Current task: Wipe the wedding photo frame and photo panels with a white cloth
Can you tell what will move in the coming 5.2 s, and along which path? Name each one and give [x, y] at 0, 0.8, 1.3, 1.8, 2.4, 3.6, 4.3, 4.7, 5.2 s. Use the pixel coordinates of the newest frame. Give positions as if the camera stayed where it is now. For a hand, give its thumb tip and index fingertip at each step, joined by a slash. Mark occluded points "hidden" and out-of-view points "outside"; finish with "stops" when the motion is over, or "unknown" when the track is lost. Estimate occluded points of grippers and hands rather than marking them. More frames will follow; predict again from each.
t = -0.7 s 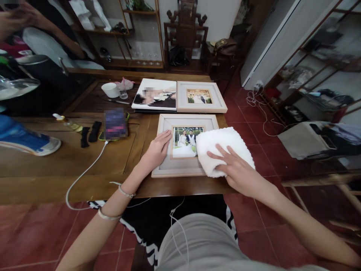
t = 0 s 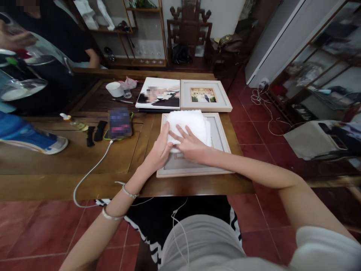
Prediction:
white cloth: [188, 130] [237, 75] [191, 119] [234, 110] [223, 132] [224, 161] [213, 123] [216, 166] [211, 113]
left hand: [172, 144]/[169, 122] [178, 146]/[179, 136] [178, 145]/[180, 136] [178, 145]/[179, 135] stops
right hand: [183, 150]/[173, 149] [225, 105]/[214, 97] [192, 128]/[178, 128] [239, 117]/[226, 113] [222, 148]/[207, 141] [230, 177]/[207, 173] [209, 140]/[197, 133] [223, 187]/[200, 184] [205, 129]/[194, 121]

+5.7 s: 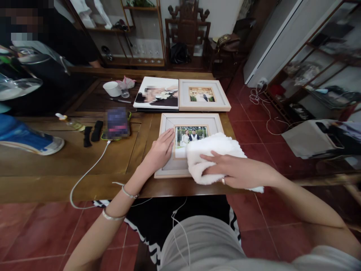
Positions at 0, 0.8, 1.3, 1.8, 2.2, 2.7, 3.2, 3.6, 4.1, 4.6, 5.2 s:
white cloth: [214, 157] [206, 124] [204, 168] [202, 115] [200, 155] [203, 130] [189, 136] [201, 149] [237, 122] [184, 117] [225, 120]
left hand: [173, 143]/[178, 132] [173, 143]/[178, 132] [173, 143]/[178, 133] [173, 144]/[178, 132] [173, 143]/[177, 132] [174, 142]/[177, 131] [170, 139]/[171, 125] [175, 142]/[175, 128] [178, 149]/[178, 132] stops
right hand: [225, 174]/[201, 176] [202, 136]/[188, 130] [211, 186]/[188, 188] [197, 129]/[183, 124] [208, 172]/[190, 179] [200, 144]/[184, 138] [184, 155]/[171, 154] [204, 170]/[189, 174] [231, 125]/[232, 126] [187, 125]/[173, 127] [227, 131]/[215, 135]

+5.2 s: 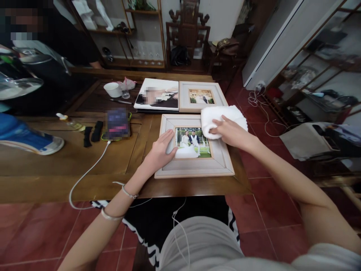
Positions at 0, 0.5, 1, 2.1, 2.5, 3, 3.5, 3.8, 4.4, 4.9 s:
white cloth: [223, 121] [231, 146] [220, 124] [211, 150] [212, 150] [216, 150] [202, 111] [208, 136] [205, 123] [207, 162]
left hand: [176, 147]/[175, 133] [176, 148]/[175, 133] [176, 147]/[175, 133] [172, 142]/[176, 133] stops
right hand: [226, 132]/[213, 136] [251, 152]/[229, 152] [224, 139]/[208, 135] [213, 171]/[199, 173] [217, 171]/[199, 174] [214, 166]/[202, 168] [208, 124]/[194, 120] [212, 152]/[195, 151] [200, 140]/[188, 131] [205, 181]/[192, 181]

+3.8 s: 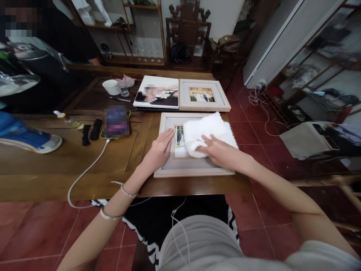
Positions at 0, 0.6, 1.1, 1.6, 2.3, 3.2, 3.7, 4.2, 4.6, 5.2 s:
white cloth: [209, 135] [206, 122] [208, 161] [205, 117] [206, 165] [189, 139] [225, 147] [191, 108] [204, 115] [232, 144]
left hand: [171, 141]/[177, 132] [172, 142]/[178, 132] [171, 141]/[177, 132] [171, 142]/[177, 132] [172, 142]/[178, 132] [171, 140]/[171, 123] [175, 144]/[178, 134] stops
right hand: [213, 151]/[195, 150] [201, 139]/[189, 130] [206, 181]/[193, 180] [198, 132]/[185, 125] [205, 189]/[188, 186] [183, 161]/[171, 160] [229, 167]/[216, 172] [196, 128]/[184, 125] [204, 124]/[195, 126] [235, 159]/[222, 163]

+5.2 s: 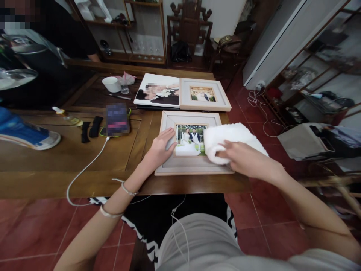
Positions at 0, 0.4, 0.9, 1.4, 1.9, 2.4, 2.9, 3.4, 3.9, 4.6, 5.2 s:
white cloth: [232, 143] [225, 144] [217, 111] [212, 166] [212, 112] [214, 158] [210, 122] [213, 151] [210, 123] [210, 162] [206, 118]
right hand: [236, 159]/[223, 163] [228, 161]/[210, 155] [217, 125]/[202, 123] [225, 187]/[199, 187] [205, 129]/[194, 118] [215, 178]/[196, 177] [205, 138]/[192, 130] [214, 168]/[196, 168] [204, 139]/[191, 130] [214, 179]/[194, 183] [199, 134]/[187, 130]

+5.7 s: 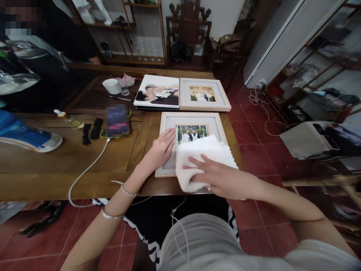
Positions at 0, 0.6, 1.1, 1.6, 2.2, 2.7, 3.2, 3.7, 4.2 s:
white cloth: [204, 163] [195, 118] [199, 151] [219, 134] [191, 114] [227, 116] [215, 121] [227, 160] [214, 113]
left hand: [174, 143]/[179, 132] [172, 138]/[174, 126] [171, 138]/[172, 126] [176, 145]/[178, 133] stops
right hand: [209, 180]/[191, 183] [189, 132]/[177, 129] [193, 171]/[181, 170] [216, 150]/[206, 142] [190, 126]/[177, 127] [229, 125]/[216, 122] [212, 134]/[201, 128] [236, 173]/[214, 171] [214, 127]/[204, 119]

